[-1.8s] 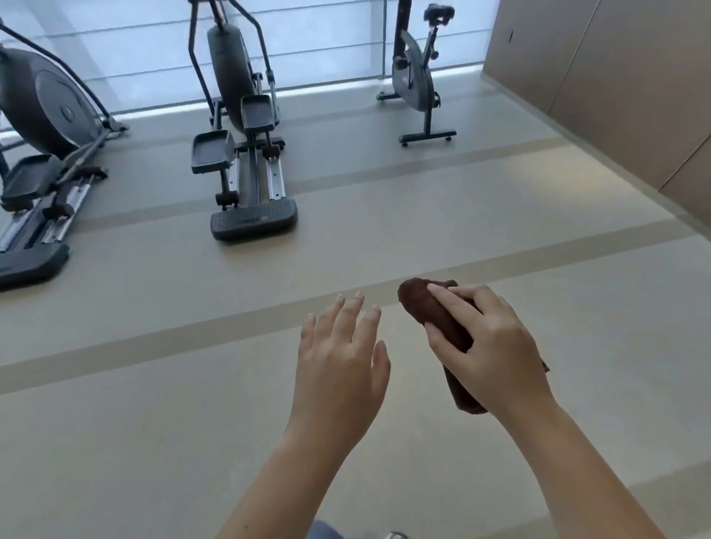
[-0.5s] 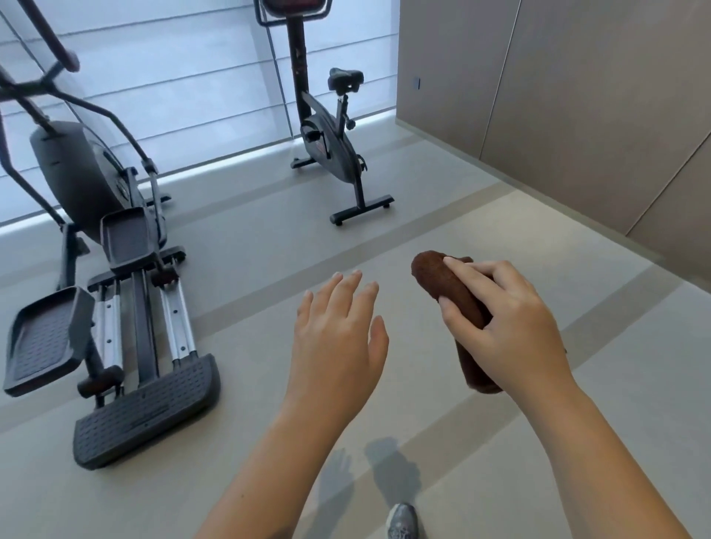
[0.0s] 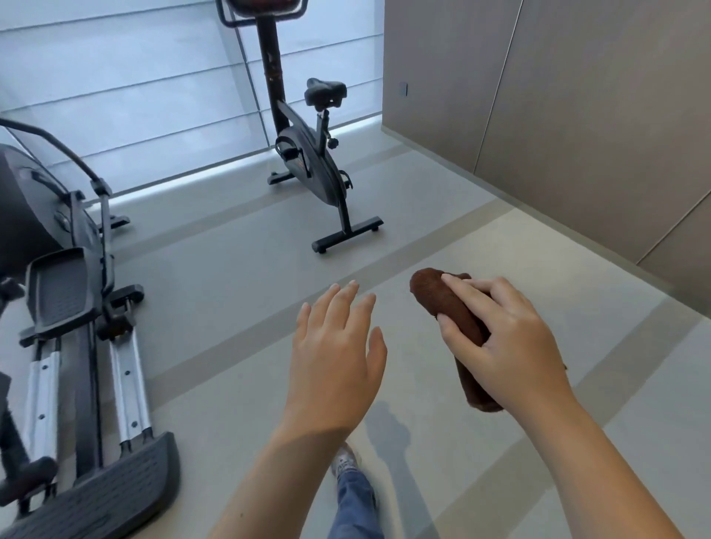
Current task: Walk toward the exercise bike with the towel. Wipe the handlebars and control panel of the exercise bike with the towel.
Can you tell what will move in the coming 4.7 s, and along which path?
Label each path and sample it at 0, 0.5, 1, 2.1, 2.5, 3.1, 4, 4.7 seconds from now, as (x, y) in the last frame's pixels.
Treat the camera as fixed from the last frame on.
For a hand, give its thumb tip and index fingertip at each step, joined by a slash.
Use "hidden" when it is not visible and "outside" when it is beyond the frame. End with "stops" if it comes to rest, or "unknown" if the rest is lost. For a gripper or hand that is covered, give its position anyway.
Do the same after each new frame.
brown towel: (460, 320) (393, 156) (378, 85) (241, 29) (233, 6) outside outside outside
left hand: (369, 333)/(365, 300) (351, 167)/(350, 150) (341, 98)/(336, 85) (222, 44)/(218, 34) (214, 17)/(211, 8) outside outside outside
right hand: (444, 318)/(442, 278) (382, 152)/(384, 136) (369, 86)/(367, 72) (236, 28)/(235, 17) (228, 5)/outside outside outside outside

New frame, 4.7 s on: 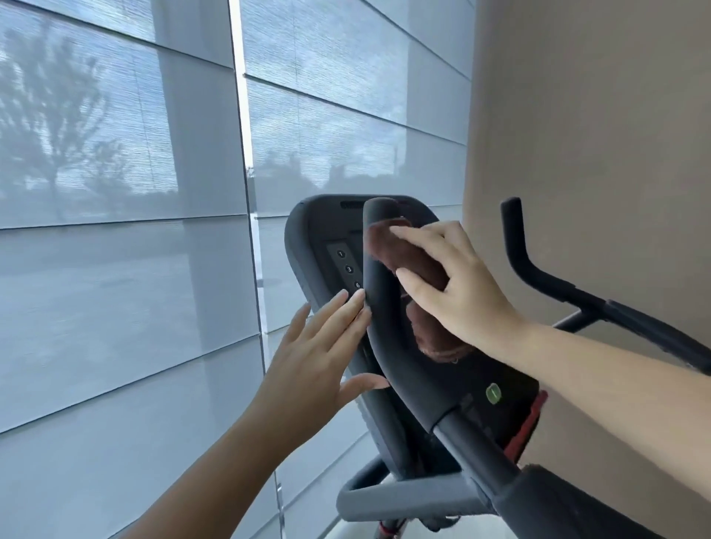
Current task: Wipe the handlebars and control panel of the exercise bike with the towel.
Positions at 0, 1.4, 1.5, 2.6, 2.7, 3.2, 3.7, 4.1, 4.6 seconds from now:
brown towel: (420, 278) (371, 327) (376, 271) (350, 287) (350, 255) (339, 266) (347, 343) (368, 370) (368, 346)
left hand: (386, 375)/(364, 317) (362, 333)/(373, 300) (365, 327)/(379, 296) (336, 319)/(354, 302) (335, 319)/(352, 302) (342, 317)/(345, 311) (340, 319)/(346, 313) (340, 312)/(347, 308) (343, 319)/(356, 277)
right hand: (398, 275)/(388, 235) (360, 326)/(351, 289) (361, 269)/(358, 230) (347, 283)/(356, 247) (346, 251)/(351, 216) (339, 262)/(339, 226) (352, 342)/(351, 302) (376, 378)/(363, 327) (369, 351)/(359, 304)

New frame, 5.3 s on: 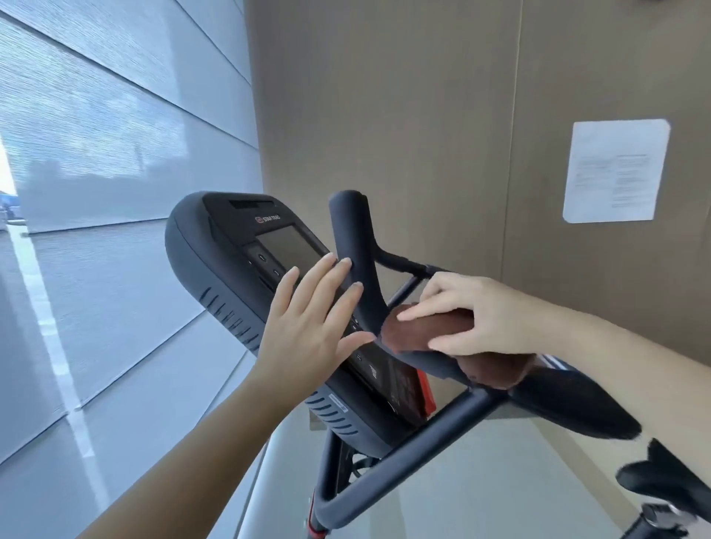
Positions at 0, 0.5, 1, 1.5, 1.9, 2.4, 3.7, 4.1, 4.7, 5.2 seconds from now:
brown towel: (450, 333) (456, 327) (394, 260) (391, 260) (422, 291) (443, 307) (475, 329) (505, 318) (484, 353) (512, 365)
left hand: (367, 326)/(344, 286) (373, 337)/(351, 288) (386, 334)/(351, 273) (395, 338)/(354, 274) (387, 340)/(350, 277) (385, 343)/(350, 278) (421, 362)/(395, 335) (413, 366)/(406, 334) (415, 363)/(414, 332) (417, 365)/(413, 333)
right hand: (423, 345)/(390, 321) (420, 332)/(390, 306) (375, 251)/(369, 213) (379, 227)/(367, 206) (397, 267)/(384, 250) (414, 289)/(406, 276) (462, 348)/(439, 337) (478, 327)/(462, 318) (450, 327)/(441, 329) (494, 357)/(471, 336)

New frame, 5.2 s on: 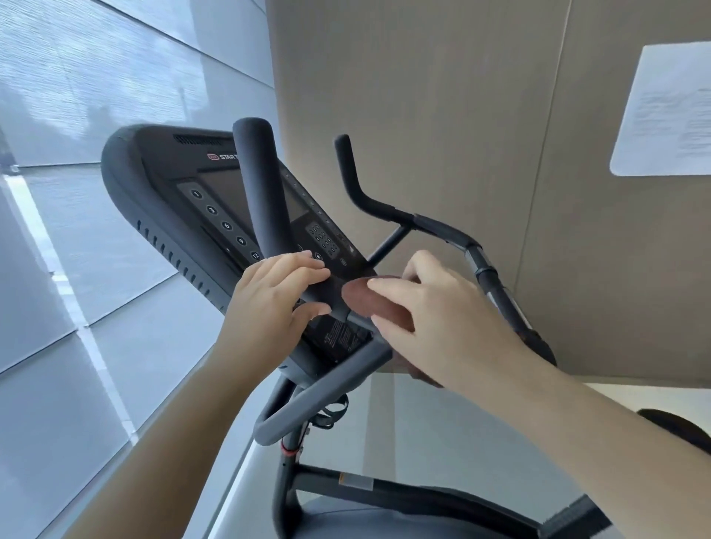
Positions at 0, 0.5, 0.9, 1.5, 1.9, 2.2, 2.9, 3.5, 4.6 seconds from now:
brown towel: (394, 313) (498, 340) (468, 331) (482, 360) (439, 343) (437, 349) (422, 341) (499, 377) (519, 332)
left hand: (323, 309)/(321, 277) (405, 349)/(383, 312) (412, 342)/(391, 315) (387, 339)/(390, 310) (394, 338)/(387, 311) (394, 334)/(387, 312) (388, 332)/(385, 309) (406, 343)/(388, 314) (425, 357)/(396, 321)
right hand: (371, 303)/(363, 282) (472, 344)/(455, 322) (446, 338)/(418, 306) (483, 380)/(455, 349) (421, 310)/(441, 283) (416, 328)/(424, 283) (415, 323)/(423, 298) (491, 344)/(486, 317) (496, 338)/(469, 314)

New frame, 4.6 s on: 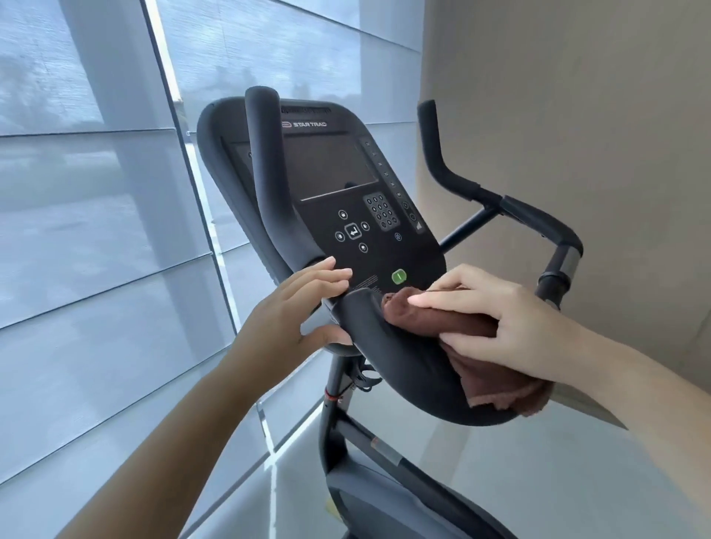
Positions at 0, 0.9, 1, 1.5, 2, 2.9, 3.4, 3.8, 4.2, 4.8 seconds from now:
brown towel: (464, 339) (396, 325) (423, 335) (497, 355) (541, 370) (542, 346) (554, 330) (552, 331) (545, 329) (543, 335)
left hand: (354, 331)/(347, 291) (358, 327)/(348, 289) (356, 329)/(344, 290) (492, 390)/(435, 294) (508, 389)/(464, 364) (494, 377)/(461, 360) (488, 364)/(460, 357) stops
right hand: (438, 338)/(401, 300) (364, 321)/(344, 273) (393, 333)/(367, 292) (479, 347)/(460, 307) (525, 343)/(502, 330) (534, 328)/(527, 310) (550, 319)/(539, 301) (548, 332)/(542, 310) (513, 310)/(497, 310) (491, 324)/(481, 337)

